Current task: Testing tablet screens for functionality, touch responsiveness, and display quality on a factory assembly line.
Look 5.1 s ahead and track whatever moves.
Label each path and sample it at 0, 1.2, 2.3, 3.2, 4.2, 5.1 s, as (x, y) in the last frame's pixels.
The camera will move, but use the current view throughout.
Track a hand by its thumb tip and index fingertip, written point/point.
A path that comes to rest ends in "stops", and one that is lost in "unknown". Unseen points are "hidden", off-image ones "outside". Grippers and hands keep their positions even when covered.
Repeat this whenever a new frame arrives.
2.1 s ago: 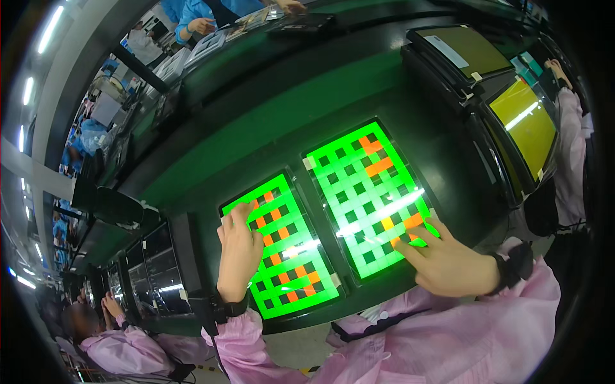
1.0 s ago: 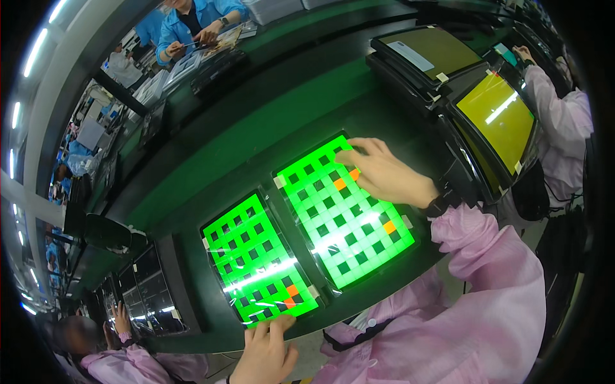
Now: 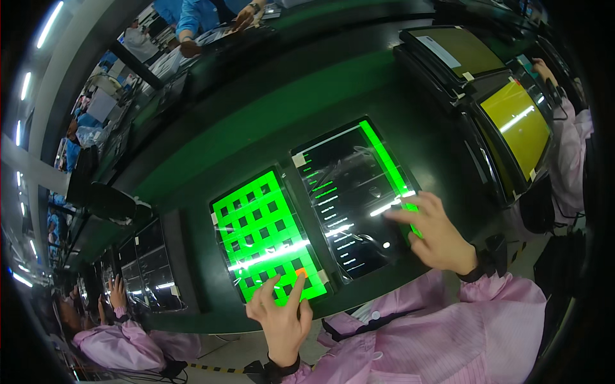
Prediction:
black tray with two tablets: (311, 219) (166, 272) hidden hidden (142, 266) (142, 266)
black tray with two tablets: (482, 88) (482, 88) (456, 89) (422, 132) (324, 211) (324, 211)
left hand: (295, 305)/(297, 287) (129, 329)/(144, 315) (448, 268)/(457, 253) (370, 241)/(362, 212) (205, 250)/(195, 236) (260, 295)/(217, 276)
right hand: (414, 237)/(396, 212) (213, 237)/(221, 241) (543, 147)/(541, 141) (453, 277)/(460, 221) (410, 155)/(398, 131) (407, 223)/(388, 203)

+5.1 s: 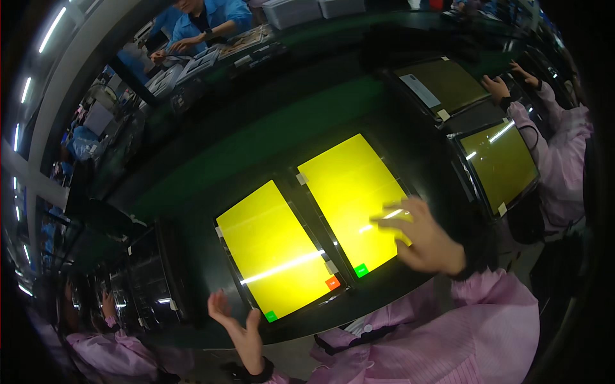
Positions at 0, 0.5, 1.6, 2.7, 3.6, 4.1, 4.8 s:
left hand: (255, 312)/(213, 293) (228, 274)/(216, 256) (232, 266)/(219, 249) (193, 230)/(205, 218) (198, 231)/(209, 223) (208, 230)/(216, 220) (199, 234)/(210, 223)
right hand: (397, 243)/(379, 224) (372, 190)/(358, 170) (375, 182)/(358, 163) (498, 220)/(502, 192) (427, 91)/(413, 77) (516, 126)/(504, 104) (523, 139)/(516, 123)

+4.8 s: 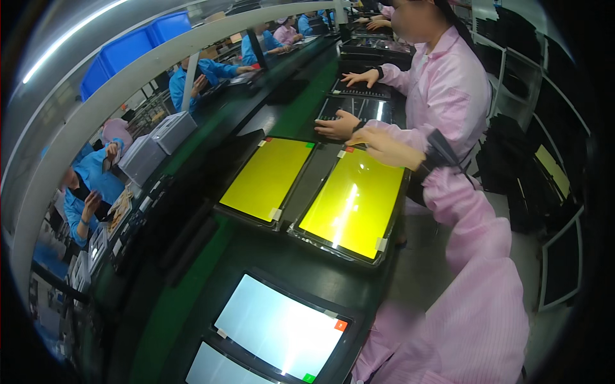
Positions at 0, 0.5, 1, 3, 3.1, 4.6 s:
right hand: (369, 151)/(354, 145) (367, 162)/(350, 158) (403, 226)/(378, 222) (354, 336)/(341, 294) (355, 335)/(342, 292) (297, 311)/(281, 285)

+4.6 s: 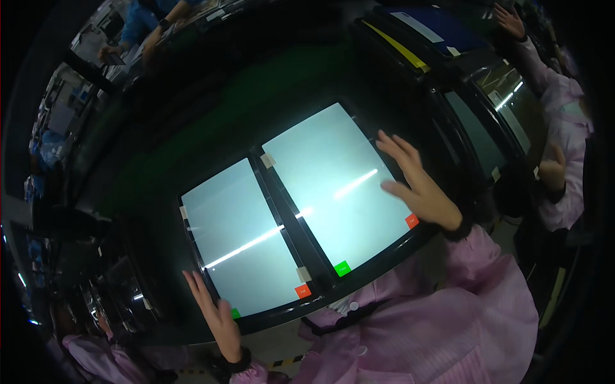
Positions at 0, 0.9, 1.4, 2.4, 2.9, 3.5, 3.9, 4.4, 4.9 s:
left hand: (225, 296)/(194, 273) (274, 308)/(237, 289) (353, 302)/(332, 287) (238, 322)/(224, 313) (225, 321)/(208, 310) (207, 268)/(191, 245) (185, 240)/(171, 214) (191, 230)/(180, 207) (231, 268)/(218, 245)
right hand: (385, 178)/(382, 141) (389, 241)/(395, 237) (428, 163)/(427, 162) (376, 285)/(369, 277) (387, 209)/(367, 192) (360, 184)/(337, 166) (327, 155)/(306, 140) (301, 162)/(285, 150) (356, 190)/(336, 172)

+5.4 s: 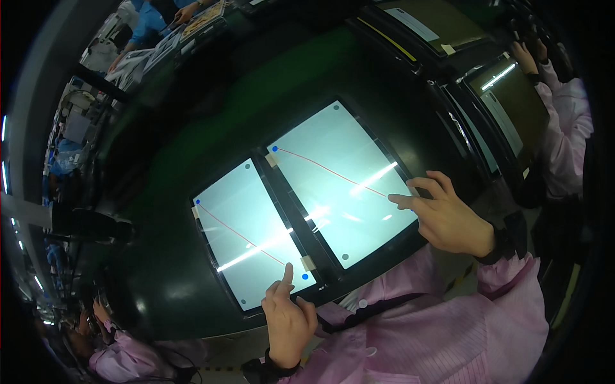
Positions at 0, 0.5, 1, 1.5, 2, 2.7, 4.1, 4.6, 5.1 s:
left hand: (298, 303)/(287, 281) (312, 310)/(296, 277) (224, 227)/(215, 201) (238, 204)/(235, 176) (244, 277)/(235, 250) (232, 256)/(224, 228) (253, 320)/(244, 291) (238, 321)/(221, 310) (224, 274)/(207, 253)
right hand: (424, 219)/(394, 200) (436, 232)/(414, 209) (378, 129)/(358, 107) (361, 126)/(347, 111) (369, 221)/(350, 201) (388, 255)/(360, 239) (417, 240)/(396, 224) (409, 218)/(386, 193) (371, 187)/(342, 166)

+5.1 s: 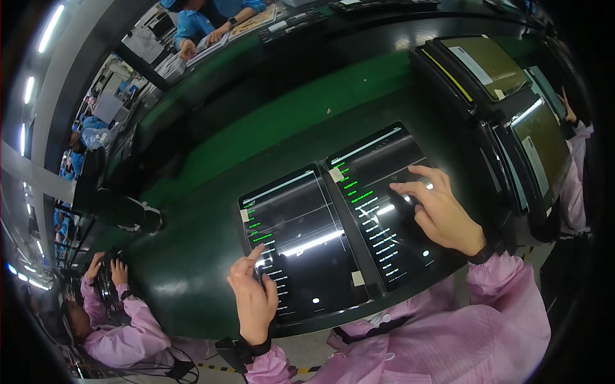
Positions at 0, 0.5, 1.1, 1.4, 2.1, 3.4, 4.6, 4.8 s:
left hand: (263, 280)/(252, 257) (282, 228)/(282, 196) (249, 232)/(239, 207) (248, 243)/(237, 219) (294, 347)/(273, 327) (346, 337)/(349, 298) (326, 269)/(320, 239) (278, 285)/(262, 264)
right hand: (423, 209)/(401, 187) (380, 175)/(366, 155) (413, 149)/(401, 135) (418, 156)/(410, 143) (461, 270)/(456, 245) (413, 306)/(407, 288) (390, 247)/(373, 221) (432, 215)/(428, 206)

